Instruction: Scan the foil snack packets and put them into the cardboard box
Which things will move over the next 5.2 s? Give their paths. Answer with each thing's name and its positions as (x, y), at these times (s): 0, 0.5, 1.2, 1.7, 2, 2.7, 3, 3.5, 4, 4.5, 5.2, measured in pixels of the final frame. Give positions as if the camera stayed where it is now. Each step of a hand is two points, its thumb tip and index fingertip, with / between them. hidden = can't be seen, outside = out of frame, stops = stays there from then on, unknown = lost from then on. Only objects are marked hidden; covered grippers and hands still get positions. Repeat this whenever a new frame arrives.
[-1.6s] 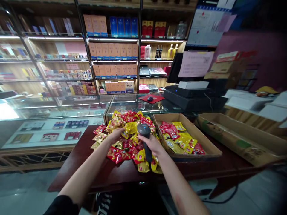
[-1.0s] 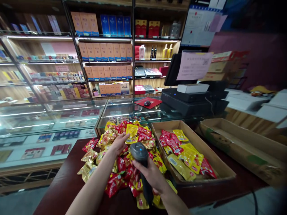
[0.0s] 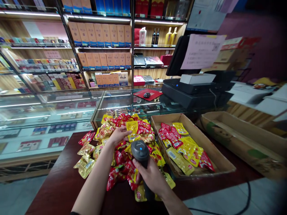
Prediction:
black handheld barcode scanner: (142, 162) (142, 161) (153, 132) (201, 127) (197, 130) (150, 140) (132, 144) (139, 136) (144, 136) (141, 151) (137, 154)
yellow foil snack packet: (133, 130) (132, 130) (132, 130) (171, 124) (172, 124) (174, 126) stops
red foil snack packet: hidden hidden hidden hidden hidden hidden (123, 141) (121, 131) (133, 137) (130, 129) (131, 127)
left hand: (133, 133)/(132, 130) (132, 133)/(132, 130) (136, 133)/(135, 130) (174, 122)/(170, 120) (165, 123)/(162, 120) (117, 135)/(119, 131) (122, 145)/(121, 137) (122, 131)/(123, 133) (132, 134)/(132, 134) (132, 128)/(129, 128) (132, 127)/(130, 127)
right hand: (134, 162)/(135, 161) (134, 161)/(136, 162) (151, 131)/(147, 128) (196, 125)/(191, 121) (193, 127)/(188, 123) unknown

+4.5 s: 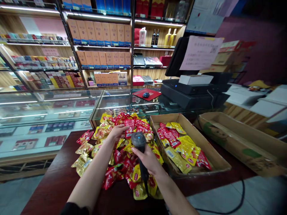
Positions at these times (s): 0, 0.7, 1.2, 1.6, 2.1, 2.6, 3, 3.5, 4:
black handheld barcode scanner: (140, 150) (136, 153) (142, 140) (149, 130) (207, 136) (193, 134) (144, 138) (128, 146) (131, 140)
red foil snack packet: (129, 128) (129, 127) (130, 128) (133, 128) (177, 125) (166, 132) stops
left hand: (131, 127)/(128, 127) (131, 126)/(129, 126) (131, 127)/(129, 127) (135, 126)/(134, 125) (186, 125)/(182, 123) (170, 125)/(166, 122) (127, 131)/(127, 128) (118, 146)/(117, 142) (119, 136)/(119, 135)
right hand: (133, 148)/(135, 146) (129, 150)/(131, 153) (136, 139)/(136, 136) (145, 128)/(144, 126) (201, 131)/(200, 128) (188, 130)/(187, 127) (139, 136)/(138, 132) (122, 144)/(123, 143) (126, 137)/(126, 134)

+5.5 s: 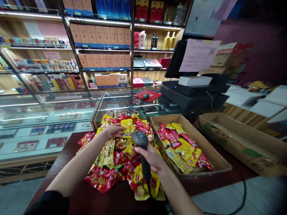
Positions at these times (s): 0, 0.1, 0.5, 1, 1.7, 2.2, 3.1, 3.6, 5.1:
black handheld barcode scanner: (142, 149) (140, 152) (135, 157) (135, 155) (166, 135) (197, 134) (133, 130) (136, 131) (131, 146)
yellow foil snack packet: (127, 128) (127, 127) (128, 129) (136, 129) (146, 129) (174, 128) stops
yellow foil snack packet: hidden hidden hidden hidden hidden hidden (125, 133) (126, 134) (126, 122)
right hand: (135, 148)/(136, 146) (133, 151)/(135, 151) (127, 155)/(130, 158) (128, 153)/(130, 155) (160, 131)/(159, 129) (191, 129)/(189, 127) (128, 128)/(129, 128) (131, 128)/(131, 128) (124, 144)/(126, 145)

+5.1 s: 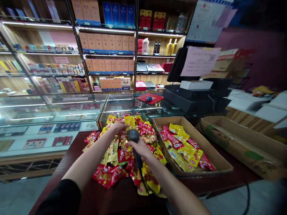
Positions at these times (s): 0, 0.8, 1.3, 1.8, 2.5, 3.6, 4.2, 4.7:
black handheld barcode scanner: (135, 144) (134, 142) (138, 135) (159, 124) (174, 124) (139, 131) (143, 130) (143, 130)
yellow foil snack packet: (130, 122) (128, 120) (129, 121) (141, 120) hidden (174, 129) stops
left hand: (132, 125)/(130, 124) (131, 123)/(128, 122) (131, 123)/(129, 123) (146, 121)/(143, 121) (155, 120)/(152, 118) (131, 132)/(133, 129) (133, 131)/(132, 127) (131, 129)/(130, 125)
right hand: (128, 142)/(130, 143) (128, 141)/(130, 141) (132, 133)/(133, 131) (154, 120)/(153, 119) (169, 120)/(168, 118) (135, 126)/(135, 125) (140, 127)/(140, 125) (136, 127)/(137, 126)

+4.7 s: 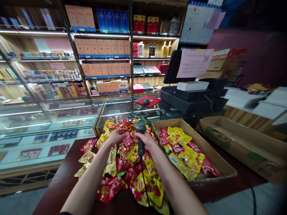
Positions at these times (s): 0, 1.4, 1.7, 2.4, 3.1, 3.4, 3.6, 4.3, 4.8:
black handheld barcode scanner: (141, 136) (132, 151) (132, 151) (149, 135) (199, 140) (164, 138) (143, 144) (137, 144) (139, 138)
red foil snack packet: (127, 140) (126, 127) (129, 128) (135, 129) (167, 137) (165, 137) stops
gold foil snack packet: hidden hidden hidden hidden hidden hidden hidden (122, 141) (127, 134)
left hand: (129, 135)/(128, 130) (127, 128)/(125, 129) unknown
right hand: (134, 134)/(135, 132) (125, 151)/(127, 152) (125, 150)/(126, 152) (143, 130)/(143, 129) (192, 133)/(193, 131) (158, 134)/(157, 131) (137, 140)/(137, 137) (131, 142)/(131, 140) (135, 133)/(134, 133)

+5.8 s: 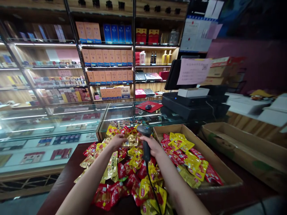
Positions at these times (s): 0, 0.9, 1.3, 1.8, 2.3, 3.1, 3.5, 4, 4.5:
black handheld barcode scanner: (145, 140) (139, 152) (137, 154) (138, 153) (171, 145) (169, 148) (132, 149) (130, 148) (138, 144)
gold foil snack packet: (130, 140) (126, 130) (125, 128) (127, 131) (154, 138) (174, 158) (187, 171) stops
red foil snack packet: hidden hidden hidden hidden hidden hidden hidden (124, 151) (127, 138)
left hand: (131, 139)/(128, 138) (131, 135)/(128, 133) (130, 134)/(127, 133) (130, 136)/(128, 134) (158, 141)/(155, 140) (143, 140)/(141, 140) (119, 145)/(124, 143) (124, 153)/(125, 153) (125, 135)/(126, 137)
right hand: (140, 138)/(139, 135) (132, 149)/(133, 150) (130, 152)/(133, 154) (132, 150)/(133, 150) (164, 140)/(162, 137) (162, 145)/(160, 141) (126, 147)/(126, 145) (125, 146)/(125, 144) (134, 143)/(133, 139)

